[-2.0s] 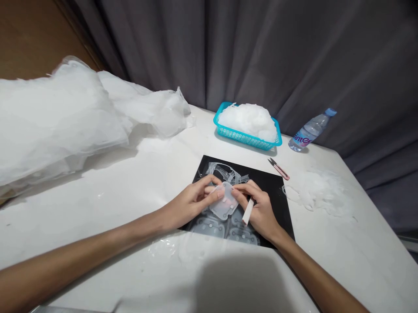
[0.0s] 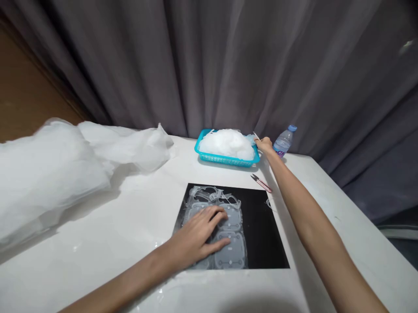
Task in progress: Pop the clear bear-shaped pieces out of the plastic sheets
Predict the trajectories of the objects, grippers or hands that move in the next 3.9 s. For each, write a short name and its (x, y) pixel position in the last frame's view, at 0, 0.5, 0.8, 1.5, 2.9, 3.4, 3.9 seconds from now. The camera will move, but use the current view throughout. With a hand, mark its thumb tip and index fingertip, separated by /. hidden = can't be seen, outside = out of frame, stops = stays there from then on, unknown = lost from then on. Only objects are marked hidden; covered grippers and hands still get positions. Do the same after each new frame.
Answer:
white stick tool: (257, 137) (269, 154) (283, 173) (268, 234) (268, 246) (269, 248) (264, 249)
left hand: (229, 240)/(229, 221) (229, 242)/(229, 221) (232, 237)/(231, 217) (235, 244)/(237, 212) stops
right hand: (255, 135)/(258, 134) (259, 128)/(253, 139) (289, 157)/(261, 168) (244, 231)/(240, 232) (244, 239)/(240, 238) (245, 238)/(241, 239) (241, 238)/(238, 238)

